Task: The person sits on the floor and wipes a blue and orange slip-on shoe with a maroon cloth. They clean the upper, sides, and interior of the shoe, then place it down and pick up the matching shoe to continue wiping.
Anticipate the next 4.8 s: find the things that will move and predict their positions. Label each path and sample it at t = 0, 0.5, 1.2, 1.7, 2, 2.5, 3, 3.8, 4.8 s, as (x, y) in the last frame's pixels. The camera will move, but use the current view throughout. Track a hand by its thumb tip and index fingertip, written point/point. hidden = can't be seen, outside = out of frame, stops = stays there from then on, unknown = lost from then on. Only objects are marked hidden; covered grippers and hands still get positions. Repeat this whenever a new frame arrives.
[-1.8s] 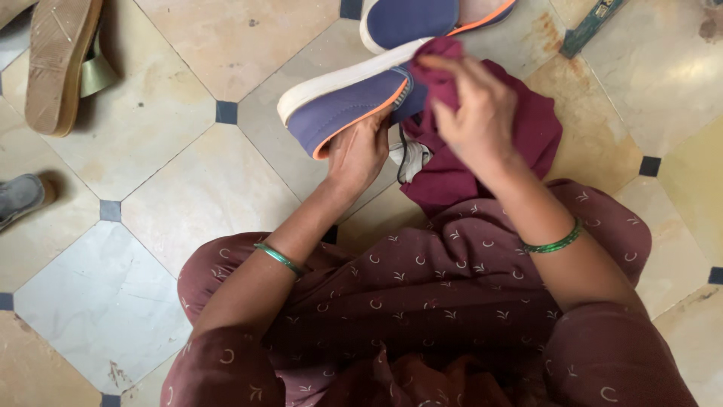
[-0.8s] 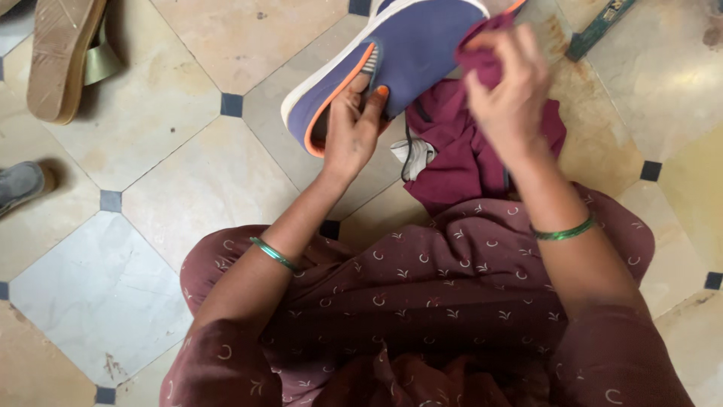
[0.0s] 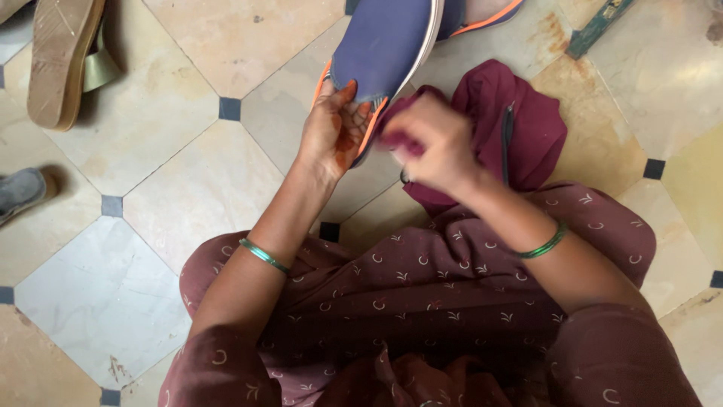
blue and orange slip-on shoe: (375, 62) (346, 71) (330, 100) (338, 95) (381, 117) (383, 118) (385, 116) (381, 113) (355, 80)
left hand: (344, 82)/(352, 72) (329, 86)/(336, 83) (393, 147)/(388, 125) (357, 147)/(362, 128) (389, 156)/(398, 126) (384, 151)/(404, 125) (386, 156)/(403, 136) (374, 144)/(391, 121) (339, 87)/(351, 61)
right hand: (397, 141)/(397, 130) (388, 159)/(381, 146) (436, 92)/(434, 81) (432, 92)/(433, 77) (420, 96)/(421, 79) (417, 144)/(412, 132) (414, 165)/(410, 162) (442, 105)/(437, 95) (510, 51)/(537, 20)

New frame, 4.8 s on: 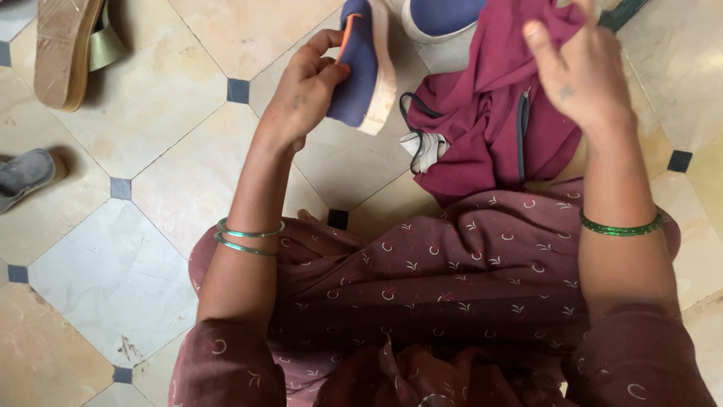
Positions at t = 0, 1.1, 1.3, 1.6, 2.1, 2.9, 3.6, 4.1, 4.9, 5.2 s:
blue and orange slip-on shoe: (361, 62) (377, 88) (387, 96) (390, 100) (396, 99) (389, 93) (354, 79) (352, 85) (341, 79) (344, 78)
maroon cloth: (503, 107) (494, 117) (493, 115) (497, 117) (496, 120) (494, 123) (492, 119) (486, 122) stops
left hand: (345, 69)/(357, 42) (373, 119)/(386, 70) (376, 118)/(402, 84) (376, 120)/(402, 83) (381, 126)/(412, 85) (374, 128)/(413, 88) (376, 111)/(377, 51) (381, 117)/(386, 69) (384, 110)/(381, 62) (386, 110)/(385, 52)
right hand: (529, 30)/outside (418, 113)/(419, 93) (421, 103)/(424, 87) (420, 97)/(421, 80) (436, 77)/(436, 63) (423, 142)/(414, 139) (464, 53)/(466, 37) (409, 125)/(409, 116) (393, 147)/(395, 135) (417, 130)/(420, 116)

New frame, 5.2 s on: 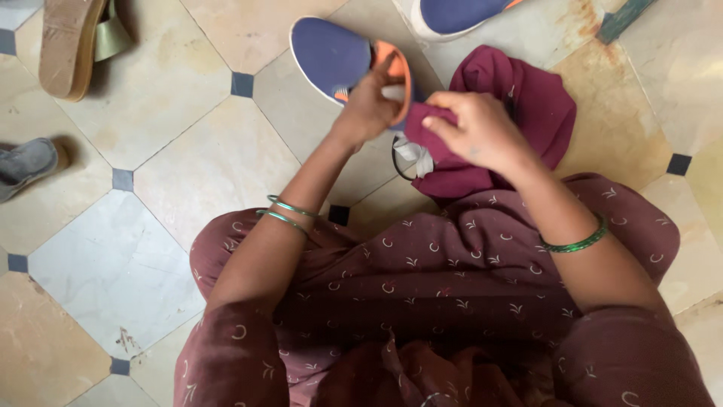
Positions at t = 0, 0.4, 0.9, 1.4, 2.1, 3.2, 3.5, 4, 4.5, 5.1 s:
blue and orange slip-on shoe: (355, 72) (359, 74) (357, 74) (370, 83) (405, 102) (410, 92) (405, 92) (400, 89) (399, 91) (389, 67)
maroon cloth: (495, 122) (500, 125) (505, 125) (503, 118) (504, 114) (497, 105) (497, 116) (497, 120) (500, 118) (504, 106)
left hand: (396, 104)/(395, 47) (362, 110)/(389, 102) (373, 120)/(377, 116) (406, 87)/(410, 73) (410, 73)/(415, 68) (411, 76)/(408, 80) (411, 78)/(411, 83) (405, 68)/(406, 80) (402, 68)/(412, 76) (409, 54)/(403, 55)
right hand: (426, 123)/(430, 110) (518, 79)/(528, 64) (463, 57)/(468, 40) (449, 49)/(447, 38) (477, 39)/(473, 28) (542, 8)/(542, 0) (442, 67)/(466, 39) (438, 102)/(423, 92) (453, 95)/(428, 78) (548, 21)/(543, 24)

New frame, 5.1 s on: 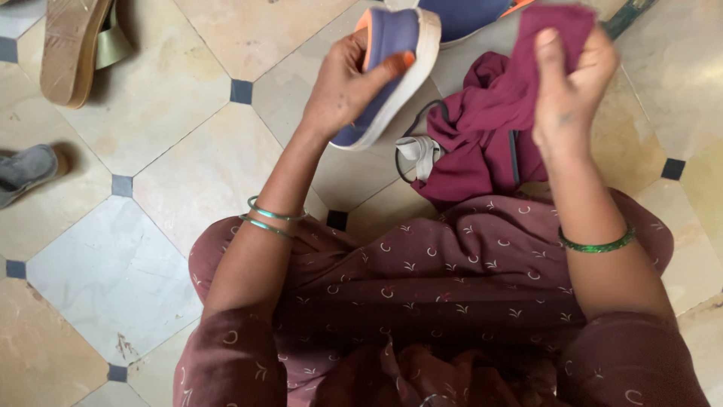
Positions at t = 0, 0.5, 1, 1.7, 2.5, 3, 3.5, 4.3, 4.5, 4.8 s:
blue and orange slip-on shoe: (386, 75) (423, 99) (403, 88) (395, 89) (380, 93) (371, 92) (344, 107) (368, 115) stops
maroon cloth: (499, 113) (503, 116) (499, 130) (495, 128) (483, 121) stops
left hand: (406, 62)/(399, 63) (426, 149)/(445, 126) (405, 132)/(430, 111) (407, 109)/(416, 67) (401, 114)/(404, 47) (390, 109)/(407, 48) (370, 120)/(383, 93) (376, 104)/(380, 109) (377, 109)/(371, 112) (377, 105)/(372, 112)
right hand: (542, 31)/(538, 34) (514, 50)/(514, 37) (453, 118)/(443, 113) (491, 106)/(464, 96) (478, 62)/(481, 42) (419, 112)/(407, 100) (423, 83)/(441, 65) (415, 115)/(400, 106) (441, 85)/(418, 81) (424, 105)/(396, 89)

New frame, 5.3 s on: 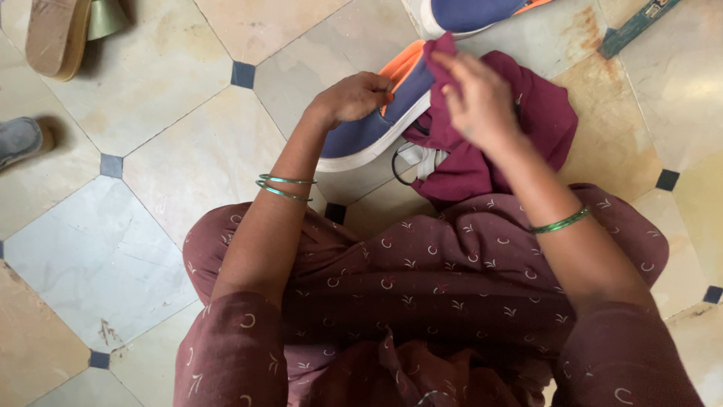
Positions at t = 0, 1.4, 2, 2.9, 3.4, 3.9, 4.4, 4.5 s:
blue and orange slip-on shoe: (375, 111) (376, 95) (372, 91) (373, 93) (371, 94) (368, 88) stops
left hand: (390, 99)/(382, 107) (379, 70)/(374, 84) (383, 59)/(374, 83) (386, 65)/(382, 77) (384, 67)/(373, 81) stops
right hand: (452, 84)/(436, 55) (425, 127)/(401, 98) (448, 85)/(426, 57) (439, 85)/(427, 52) (434, 94)/(419, 58) (441, 112)/(433, 67) (398, 150)/(386, 137) (403, 158)/(384, 145)

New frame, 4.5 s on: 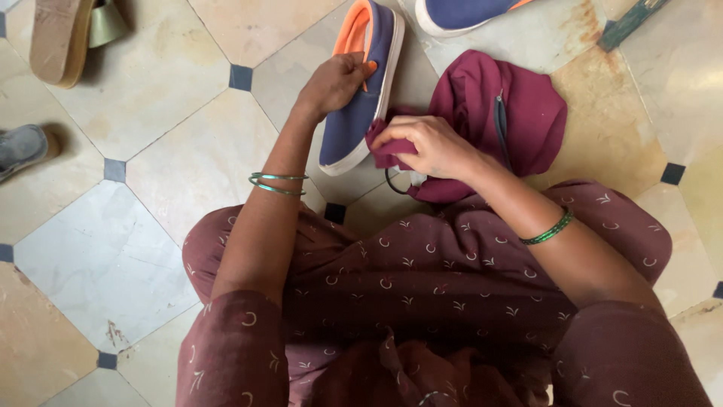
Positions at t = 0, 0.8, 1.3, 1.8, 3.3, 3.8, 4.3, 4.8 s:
blue and orange slip-on shoe: (361, 86) (355, 88) (347, 82) (342, 85) (368, 88) (381, 85) stops
left hand: (375, 64)/(369, 81) (374, 65)/(372, 74) (339, 73)/(348, 66) (344, 77)/(340, 70) (361, 111)/(349, 83) (379, 118)/(366, 99) (379, 91)/(372, 90) (374, 91)/(371, 84)
right hand: (398, 158)/(378, 146) (414, 112)/(388, 83) (436, 128)/(405, 122) (417, 157)/(376, 152) (404, 157)/(393, 150) (416, 114)/(403, 103) (410, 111)/(395, 102) (407, 100)/(391, 77)

